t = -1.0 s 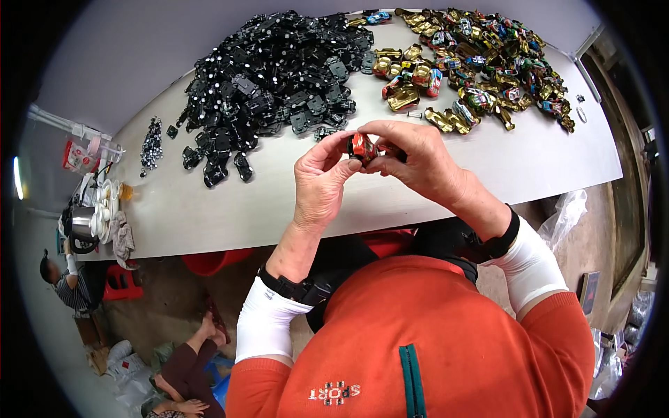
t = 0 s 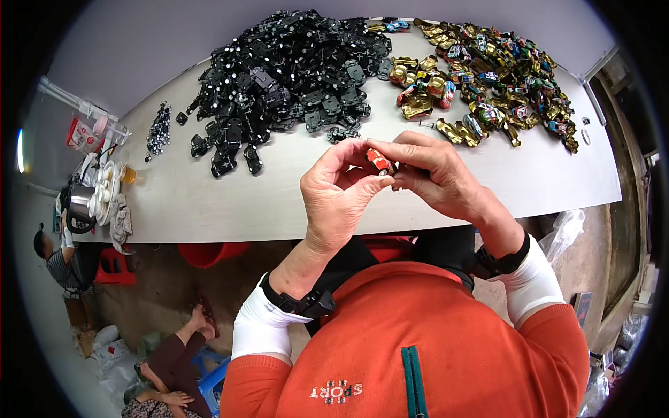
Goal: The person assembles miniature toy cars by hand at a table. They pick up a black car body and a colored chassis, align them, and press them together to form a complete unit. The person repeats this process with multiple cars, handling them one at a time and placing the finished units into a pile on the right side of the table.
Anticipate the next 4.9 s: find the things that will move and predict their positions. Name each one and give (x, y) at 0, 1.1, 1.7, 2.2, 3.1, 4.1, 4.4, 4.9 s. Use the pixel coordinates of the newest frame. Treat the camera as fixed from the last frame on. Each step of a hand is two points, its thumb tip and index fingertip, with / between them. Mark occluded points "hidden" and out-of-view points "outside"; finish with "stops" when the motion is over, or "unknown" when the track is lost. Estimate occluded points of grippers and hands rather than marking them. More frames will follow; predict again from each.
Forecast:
red toy car with black chassis: (379, 162) (382, 164) (380, 159) (362, 164) (368, 162) (360, 171) (374, 186) (379, 186)
left hand: (384, 173)/(373, 140) (380, 175)/(375, 147) (389, 172)/(372, 135) (359, 163)/(359, 156) (364, 155)/(366, 156) (363, 158)/(369, 156) (376, 184)/(382, 181) (385, 189)/(387, 188)
right hand: (394, 179)/(372, 143) (388, 180)/(381, 149) (393, 171)/(390, 135) (389, 165)/(374, 152) (390, 173)/(393, 174) (397, 181)/(390, 179) (399, 188)/(392, 184) (391, 189)/(394, 189)

